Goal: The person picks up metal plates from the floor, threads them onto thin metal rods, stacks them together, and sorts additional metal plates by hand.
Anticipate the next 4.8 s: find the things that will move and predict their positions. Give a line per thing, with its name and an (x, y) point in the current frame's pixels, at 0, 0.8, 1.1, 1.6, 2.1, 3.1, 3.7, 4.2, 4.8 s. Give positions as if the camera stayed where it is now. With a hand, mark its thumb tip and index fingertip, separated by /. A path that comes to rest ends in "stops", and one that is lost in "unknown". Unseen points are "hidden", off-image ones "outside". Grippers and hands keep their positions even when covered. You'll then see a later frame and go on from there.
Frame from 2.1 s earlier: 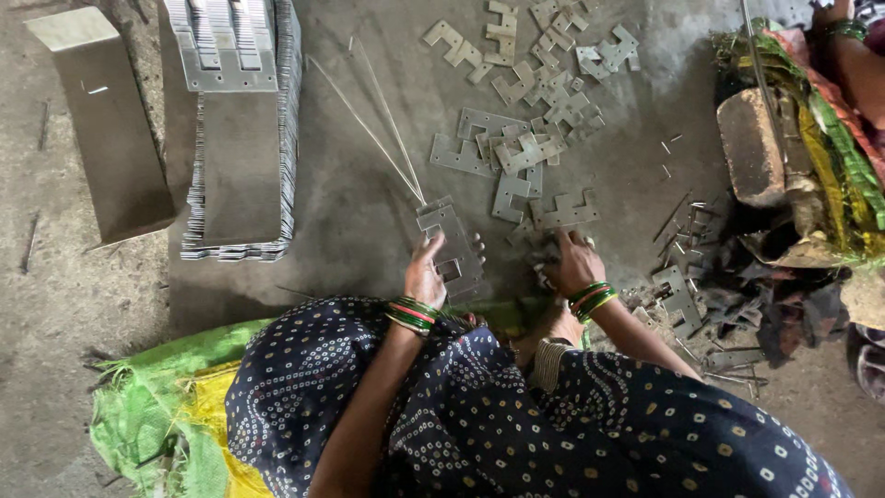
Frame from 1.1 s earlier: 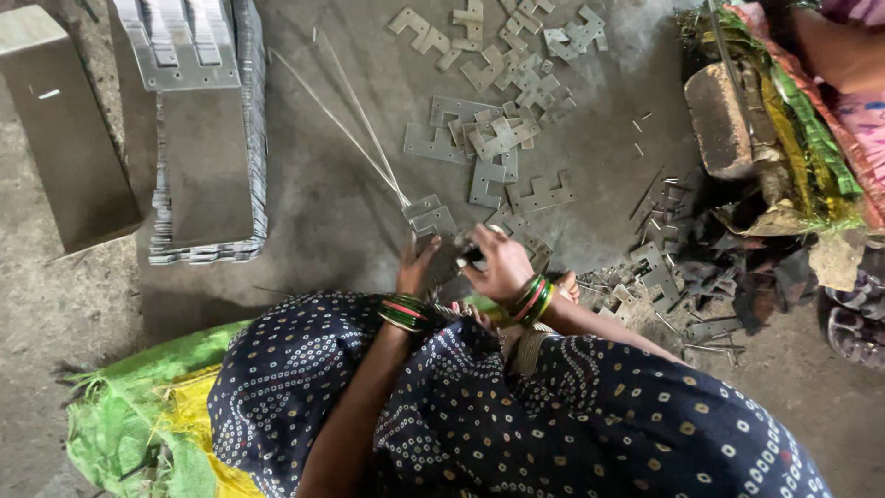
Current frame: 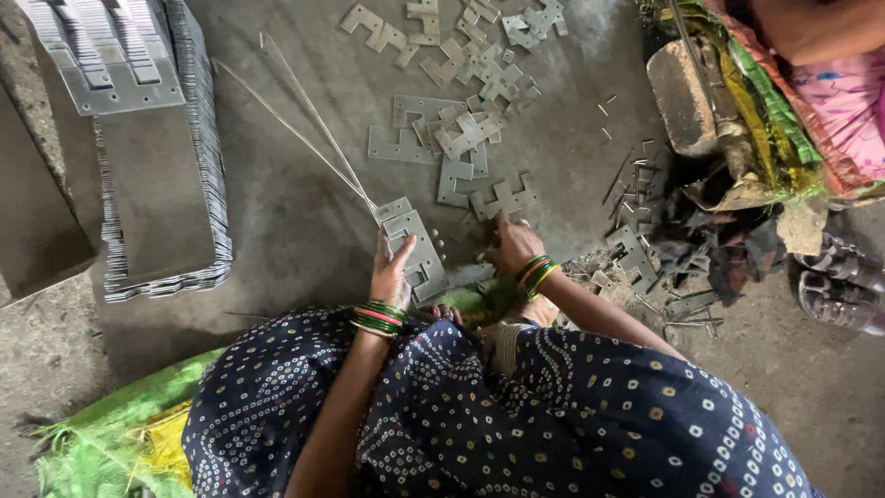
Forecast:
stack of E-shaped metal plates: (411, 249) (413, 252) (416, 251) (414, 255) (395, 232) (406, 219) (411, 220) (388, 206) (406, 216)
small dark round magnet: hidden (515, 186) (509, 195) (499, 210) (465, 118) (489, 152) (478, 158) (473, 125) (479, 125)
tarnished E-shaped metal plate: (503, 199) (493, 173) (416, 252) hidden hidden hidden hidden hidden hidden
pale E-shaped metal plate: (467, 134) (467, 134) (467, 134) (467, 134) (467, 134) (467, 134) (467, 134) (462, 137) (402, 209)
left hand: (412, 240)/(405, 219) (407, 235)/(393, 225) (392, 232)/(397, 223) (384, 235)/(386, 224) (347, 208)/(388, 205) (367, 198)/(377, 200) (365, 198)/(390, 200) (346, 182)/(403, 182) (368, 195)/(397, 193)
right hand: (486, 254)/(502, 217) (516, 196)/(519, 182) (488, 243)/(499, 216) (483, 231)/(492, 206) (481, 146)/(457, 120) (471, 182)/(492, 143) (474, 188)/(460, 153) (485, 150)/(466, 122) (474, 144)/(478, 115)

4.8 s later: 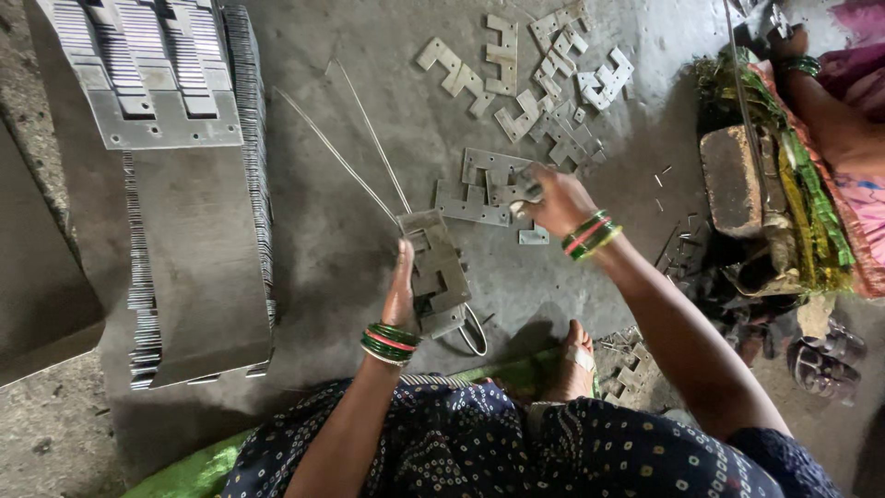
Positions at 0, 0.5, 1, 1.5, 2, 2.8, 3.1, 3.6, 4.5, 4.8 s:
stack of E-shaped metal plates: (436, 274) (432, 274) (432, 263) (436, 265) (439, 268) (440, 267) (440, 266) (447, 267) (445, 276) (427, 301)
small dark round magnet: (530, 187) (534, 182) (524, 165) (524, 177) (491, 193) (499, 229) (550, 172) (558, 186) (491, 229) (504, 240)
blue-grey E-shaped metal plate: (532, 224) (532, 224) (532, 224) (532, 224) (532, 224) (532, 224) (532, 224) (534, 213) (456, 270) (434, 301)
grey E-shaped metal plate: (495, 165) (495, 165) (495, 165) (497, 174) (460, 267) (457, 282) hidden hidden hidden hidden
grey E-shaped metal plate: (470, 208) (470, 208) (470, 208) (470, 208) (468, 207) (452, 237) (449, 261) (455, 261) hidden hidden
left hand: (400, 249)/(421, 242) (401, 251)/(408, 238) (398, 249)/(422, 241) (431, 254)/(440, 238) (398, 255)/(403, 239) (389, 249)/(420, 242) (415, 254)/(432, 254) (431, 256)/(436, 249) (405, 245)/(433, 236) (432, 291)/(430, 275)
right hand: (522, 208)/(529, 175) (536, 207)/(529, 183) (518, 198)/(514, 158) (518, 188)/(519, 170) (487, 223)/(491, 182) (510, 245)/(496, 225) (527, 193)/(543, 153) (536, 200)/(540, 185) (488, 259)/(473, 207) (516, 267)/(499, 250)

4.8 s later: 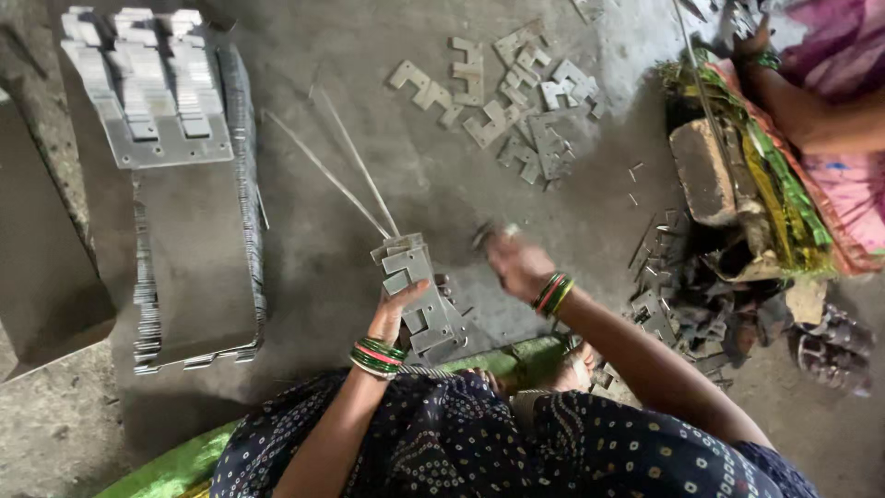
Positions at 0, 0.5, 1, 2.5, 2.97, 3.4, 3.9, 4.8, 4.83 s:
stack of E-shaped metal plates: (419, 295) (532, 251) (504, 250) (514, 256) (493, 254) (490, 252) (485, 250) (482, 259) (482, 258)
small dark round magnet: (489, 237) (576, 240) hidden hidden hidden hidden hidden hidden hidden
left hand: (422, 284)/(422, 272) (509, 264)/(514, 249) (506, 250)/(475, 225) (496, 278)/(505, 241) (476, 241)/(462, 239) (465, 243)/(458, 239) (456, 234)/(449, 247) (450, 240)/(436, 244) (450, 240)/(436, 244)
right hand: (504, 261)/(485, 246) (553, 277)/(573, 231) (518, 265)/(528, 227) (517, 278)/(539, 231) (516, 273)/(532, 233) (519, 274)/(531, 234) (521, 275)/(530, 235) (518, 275)/(526, 243) (517, 275)/(525, 243)

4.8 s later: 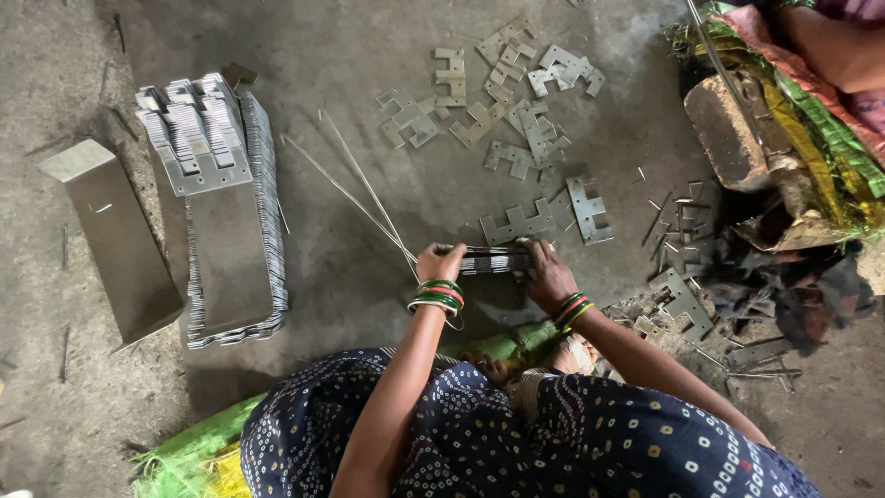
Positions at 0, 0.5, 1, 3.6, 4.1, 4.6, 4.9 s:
left hand: (461, 246)/(453, 251) (472, 241)/(455, 246) (486, 246)/(470, 239) (415, 237)/(417, 232) unknown
right hand: (519, 272)/(522, 241) (518, 274)/(525, 241) (517, 271)/(527, 238) (362, 232)/(355, 205) unknown

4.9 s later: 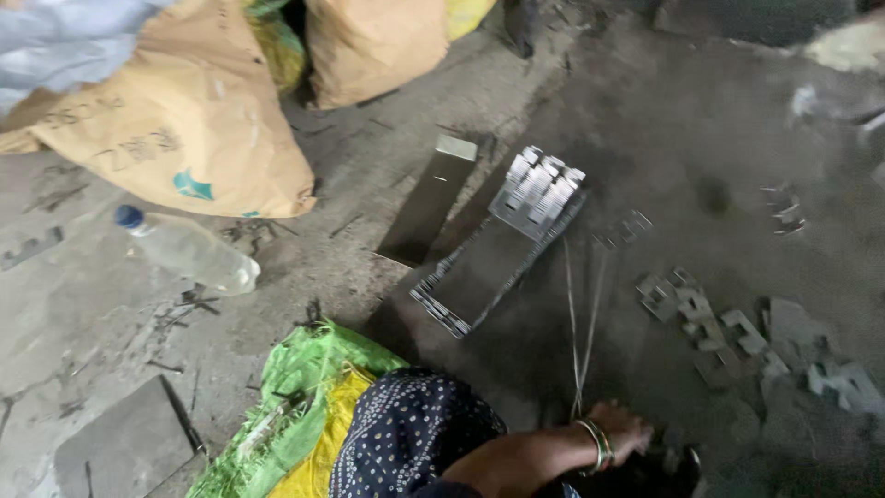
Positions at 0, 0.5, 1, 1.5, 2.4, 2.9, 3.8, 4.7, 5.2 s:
stack of E-shaped metal plates: hidden (547, 248) (541, 213) (533, 216) stops
thin two-pronged bent metal rod: (582, 339) (582, 339) (595, 354) (655, 322) (657, 262) (658, 237) (879, 295) (838, 306) outside
left hand: (628, 453)/(638, 437) (538, 268)/(538, 245) (521, 255)/(535, 214) (522, 355)/(521, 335) (521, 342)/(518, 337) (517, 340)/(513, 337) (519, 343)/(514, 340) (528, 345)/(524, 342) (526, 340)/(522, 338)
right hand: (626, 429)/(642, 408) (641, 481)/(661, 459) (556, 439)/(577, 436) (624, 405)/(635, 407) (662, 275)/(677, 271) (668, 285)/(678, 271) (820, 332)/(847, 335) (798, 403)/(832, 402) outside

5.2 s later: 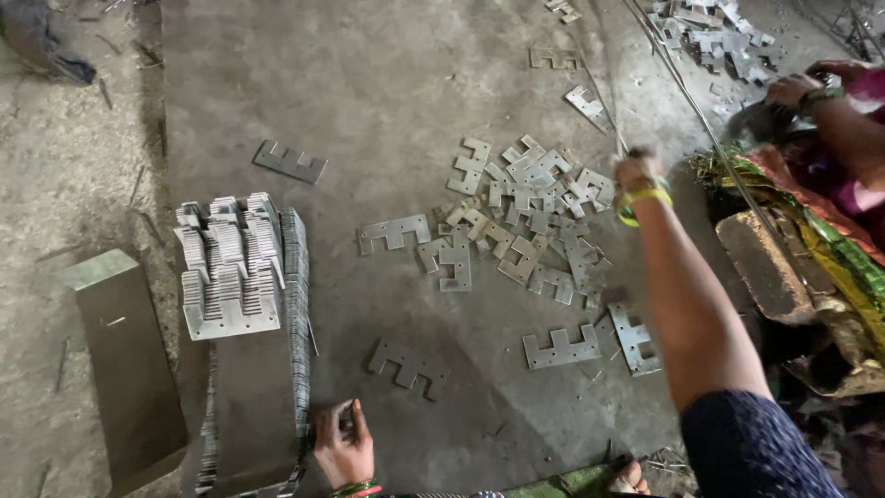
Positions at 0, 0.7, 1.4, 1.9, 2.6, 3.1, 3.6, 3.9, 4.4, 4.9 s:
thin two-pronged bent metal rod: (604, 97) (647, 240) (540, 164) (555, 213) (574, 277) (476, 160) (593, 296) (640, 244) (620, 347) (665, 280)
small dark round magnet: (347, 422) (351, 421) (352, 414) (351, 409) (349, 408) (346, 416) (360, 406) (352, 409) (360, 405) (354, 413)
left hand: (355, 402)/(351, 404) (361, 402)/(356, 407) (363, 398)/(356, 401) (360, 393)/(355, 397) (358, 390)/(353, 396) (355, 397)/(351, 401) (369, 388)/(363, 393) (363, 391)/(358, 396) (370, 385)/(366, 391) (365, 391)/(363, 396)
right hand: (605, 164)/(614, 161) (660, 325)/(677, 305) (553, 227)/(572, 208) (420, 226)/(425, 198) (665, 344)/(657, 314) (522, 215)/(524, 197) (684, 391)/(673, 357) (668, 316)/(679, 290) (624, 433)/(635, 383) (681, 376)/(696, 342)

